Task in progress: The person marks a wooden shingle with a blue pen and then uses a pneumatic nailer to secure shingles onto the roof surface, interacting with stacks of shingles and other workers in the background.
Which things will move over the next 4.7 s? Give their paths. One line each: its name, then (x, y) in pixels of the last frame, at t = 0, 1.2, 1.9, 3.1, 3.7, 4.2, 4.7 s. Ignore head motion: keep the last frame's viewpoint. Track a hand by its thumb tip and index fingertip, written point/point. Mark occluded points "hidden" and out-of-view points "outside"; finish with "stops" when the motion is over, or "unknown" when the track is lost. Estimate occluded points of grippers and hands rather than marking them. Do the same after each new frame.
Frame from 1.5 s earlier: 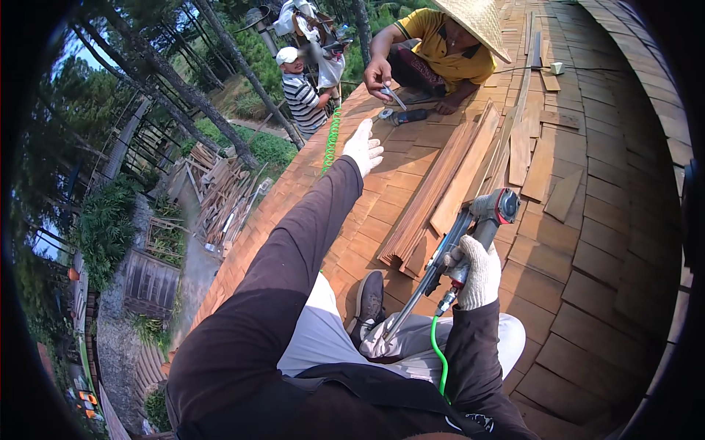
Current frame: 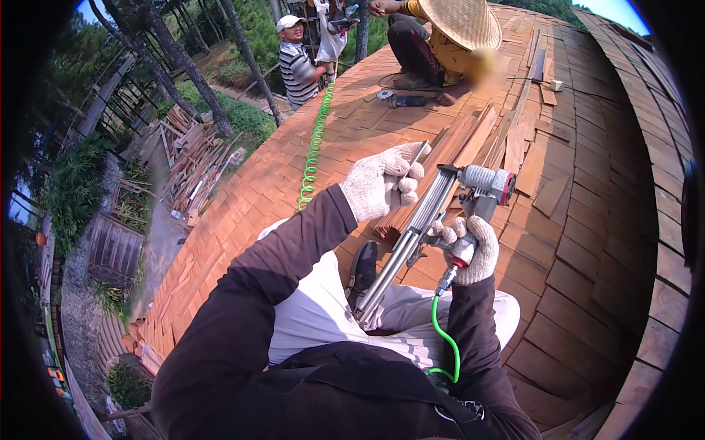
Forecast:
silver strip of nails: (416, 157) (411, 181) (402, 197) hidden hidden hidden hidden
left hand: (404, 165)/(423, 151) (419, 189)/(420, 191) (411, 188)/(414, 188) (418, 211)/(413, 188) stops
right hand: (476, 220)/(471, 227) (450, 221)/(449, 217) (442, 223)/(440, 222) (443, 223)/(442, 222) (444, 223)/(443, 221) (445, 223)/(444, 220) (467, 218)/(463, 218)

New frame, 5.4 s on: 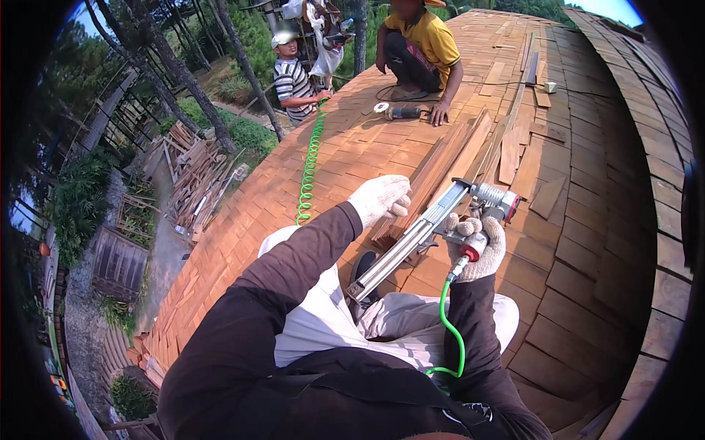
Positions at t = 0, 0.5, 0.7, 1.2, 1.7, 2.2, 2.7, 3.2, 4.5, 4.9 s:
pneumatic nailer with red cap: (460, 216) (470, 220) (471, 218) (468, 220) (442, 218) (427, 226) (492, 218) (604, 275) (628, 331) (630, 327)
left hand: (402, 183)/(407, 185) (347, 178)/(383, 187) (337, 186)/(371, 192) (342, 203)/(368, 204) (357, 196)/(373, 190) (405, 246)/(399, 229) (330, 216)/(339, 207) stops
right hand: (490, 220)/(483, 225) (497, 225)/(490, 229) (491, 224)/(481, 223) (489, 226)/(481, 225) (453, 234)/(446, 241) (428, 232)/(427, 233) (486, 222)/(483, 223) (604, 272)/(600, 277) (636, 319)/(633, 323) (636, 317)/(633, 320)

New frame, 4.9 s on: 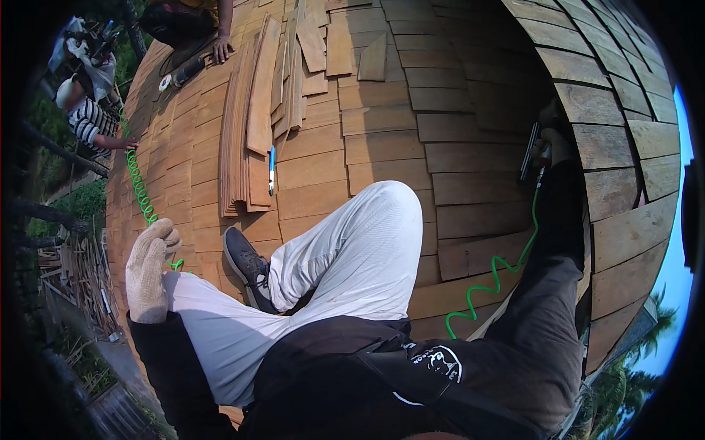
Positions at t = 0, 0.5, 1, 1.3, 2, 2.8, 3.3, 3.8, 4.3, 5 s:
pneumatic nailer with red cap: (542, 141) (540, 129) (511, 128) (502, 135) (495, 117) (385, 144) (387, 142) (387, 145) stops
right hand: (544, 130)/(542, 134) (542, 114)/(540, 119) (516, 127)/(514, 134) (505, 136)/(502, 140) (487, 124)/(487, 129) (374, 174)/(380, 143) (375, 167)/(383, 145) (382, 163)/(387, 145) (441, 156)/(450, 139) (463, 170)/(465, 154)

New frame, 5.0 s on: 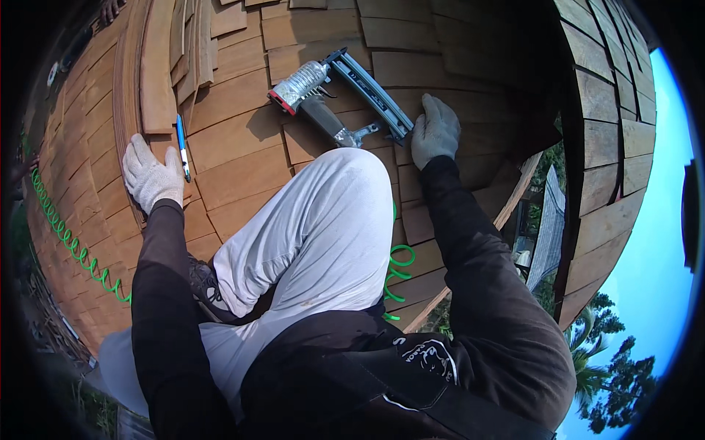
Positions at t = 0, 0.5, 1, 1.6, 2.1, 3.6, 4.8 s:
left hand: (169, 149)/(136, 134) (165, 154)/(132, 136) (152, 169)/(126, 140) unknown
right hand: (424, 118)/(427, 99) (470, 98)/(484, 89) (553, 116)/(544, 111) (556, 107)/(560, 109) (549, 112)/(560, 114) (548, 102)/(563, 102) (531, 92)/(545, 86)

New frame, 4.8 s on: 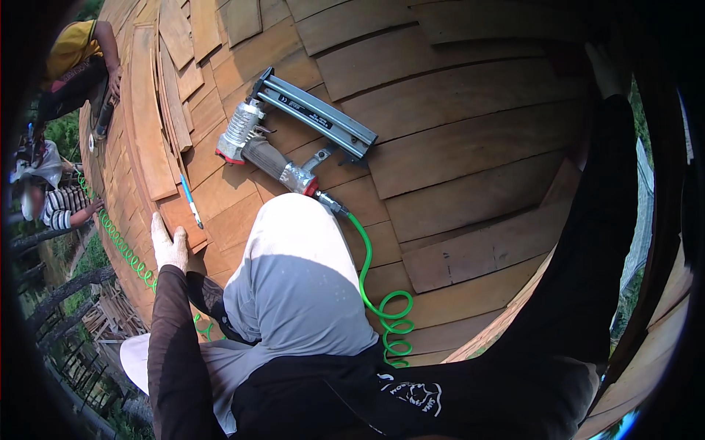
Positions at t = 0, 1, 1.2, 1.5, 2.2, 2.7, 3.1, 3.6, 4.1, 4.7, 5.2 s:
right hand: (584, 44)/(600, 34) (622, 57)/(639, 63) (598, 48)/(608, 43) (552, 46)/(560, 40) (592, 53)/(609, 48) (629, 50)/(643, 56) (611, 63)/(622, 68) (585, 40)/(603, 35) (589, 30)/(603, 27) (594, 40)/(607, 46) (588, 30)/(597, 35)

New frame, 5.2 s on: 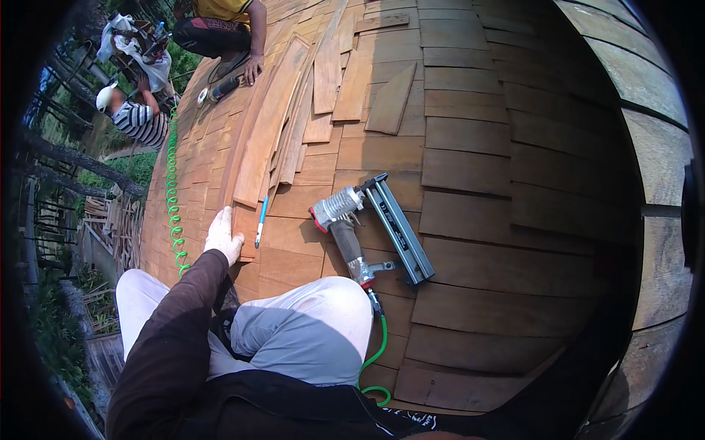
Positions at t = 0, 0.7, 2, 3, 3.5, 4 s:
wooden shingle with a knot hole: hidden hidden (272, 157) (299, 140) (296, 141) (297, 134)
left hand: (238, 236)/(225, 207) (238, 228)/(228, 201) (256, 199)/(245, 187) (259, 226)/(237, 203) (262, 228)/(237, 203) (256, 216)/(232, 193)
right hand: (647, 224)/(653, 230) (609, 204)/(616, 204) (244, 219)/(263, 203) (288, 176)/(309, 161) (281, 189)/(304, 158) (296, 149)/(317, 126)

